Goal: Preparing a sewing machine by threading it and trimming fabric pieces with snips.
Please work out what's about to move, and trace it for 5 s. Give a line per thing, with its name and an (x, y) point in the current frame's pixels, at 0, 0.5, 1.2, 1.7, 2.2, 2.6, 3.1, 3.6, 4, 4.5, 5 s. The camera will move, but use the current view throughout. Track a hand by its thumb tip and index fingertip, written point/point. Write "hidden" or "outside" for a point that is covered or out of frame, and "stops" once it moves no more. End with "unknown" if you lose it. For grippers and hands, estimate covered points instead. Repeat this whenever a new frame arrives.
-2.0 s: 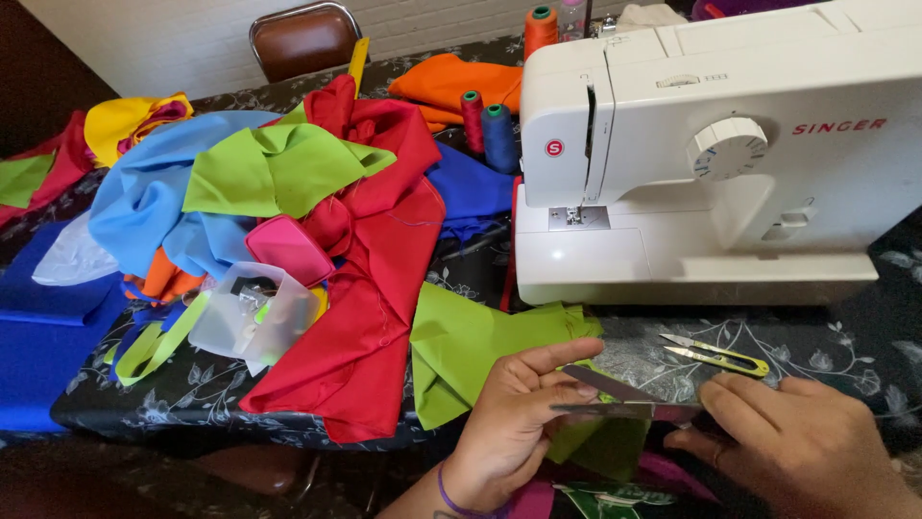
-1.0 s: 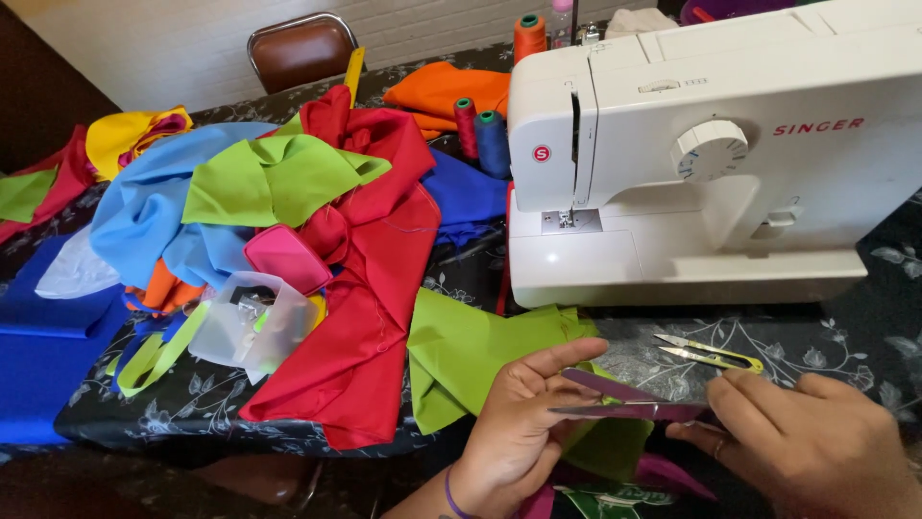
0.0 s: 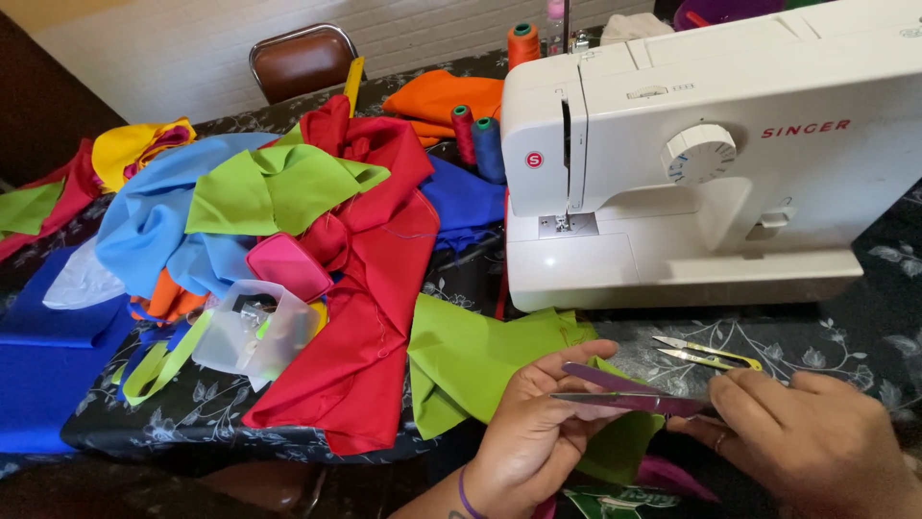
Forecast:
lime green fabric piece: (591, 415) (593, 417) (575, 401) (587, 393) (590, 390) (577, 367) (575, 367) (577, 369) stops
large metal scissors: (658, 404) (670, 401) (834, 369) (797, 345) stops
yellow thread snips: (712, 356) (712, 356) (712, 356) (690, 349) (707, 373) (654, 418) (654, 419) (662, 420) (657, 422) (692, 401) (675, 429)
left hand: (620, 405)/(617, 348) (620, 402)/(620, 346) (581, 371)/(580, 337) (577, 352)/(576, 351) (582, 389)/(592, 392) (596, 407)/(602, 398) (597, 408)/(604, 400) (593, 405)/(604, 400) (599, 409)/(607, 406) (598, 407)/(609, 402) (607, 408)/(610, 402)
right hand: (673, 429)/(723, 403) (684, 428)/(726, 403) (854, 421)/(840, 342) (715, 386)/(709, 355) (704, 371)/(689, 385) (656, 442)/(645, 453) (659, 441)/(649, 447) (669, 438)/(659, 444) (665, 441)/(656, 441) (706, 417)/(694, 418) (638, 417)/(631, 406)

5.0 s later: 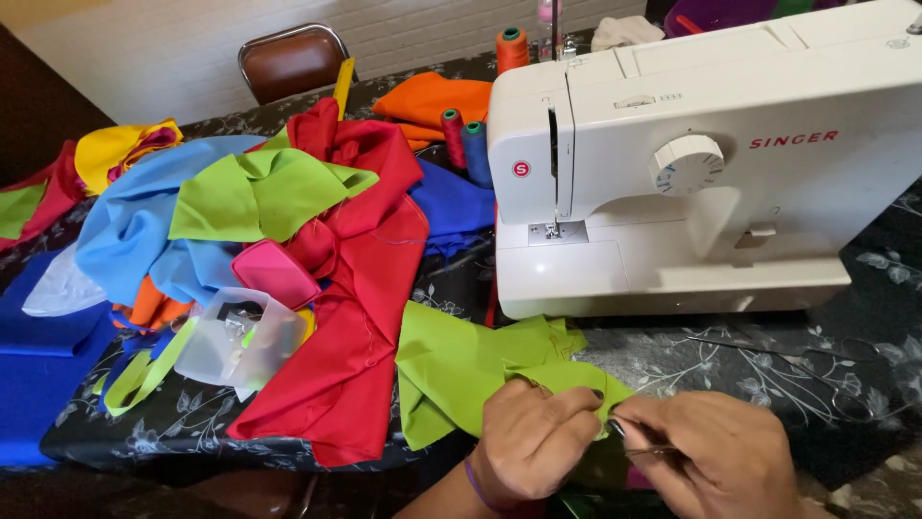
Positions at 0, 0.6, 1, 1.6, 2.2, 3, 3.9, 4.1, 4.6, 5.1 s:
lime green fabric piece: (568, 383) (588, 427) (578, 435) (538, 418) (544, 419) (536, 400) (538, 410) (537, 401) (534, 346) (523, 326)
yellow thread snips: (660, 448) (729, 342) (743, 367) stops
left hand: (593, 422)/(596, 416) (591, 386)/(594, 377) (604, 385)/(596, 384) (552, 372)/(517, 362) (548, 388)/(551, 314) (559, 346)/(540, 320) (561, 355)/(546, 327) (554, 349)/(542, 330) (525, 247)/(539, 245) (509, 256)/(541, 235)
right hand: (625, 430)/(618, 419) (725, 370)/(733, 335) (602, 413)/(602, 357) (576, 384)/(572, 362) (590, 369)/(576, 347) (568, 346)/(552, 330) (593, 350)/(582, 326) (560, 338)/(557, 344) (559, 243)/(578, 262) (567, 239)/(583, 239)

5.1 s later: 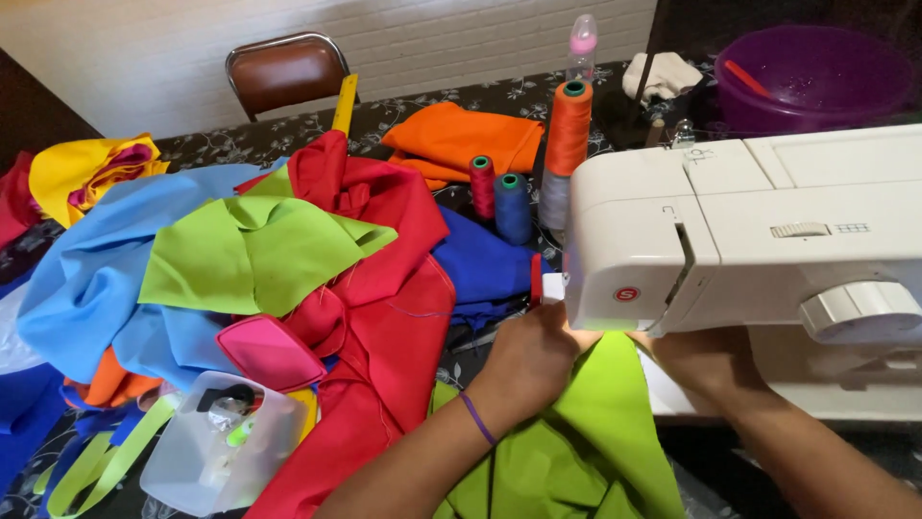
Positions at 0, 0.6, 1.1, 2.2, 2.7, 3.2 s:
left hand: (568, 354)/(609, 332) (566, 356)/(588, 345) (571, 355)/(603, 327) (569, 352)/(573, 355) (573, 366)/(581, 362) (573, 368)/(580, 359)
right hand: (632, 330)/(647, 328) (698, 367)/(694, 356) (799, 320)/(909, 328) (636, 422)/(643, 423) (638, 396)/(648, 366) (693, 314)/(688, 299)

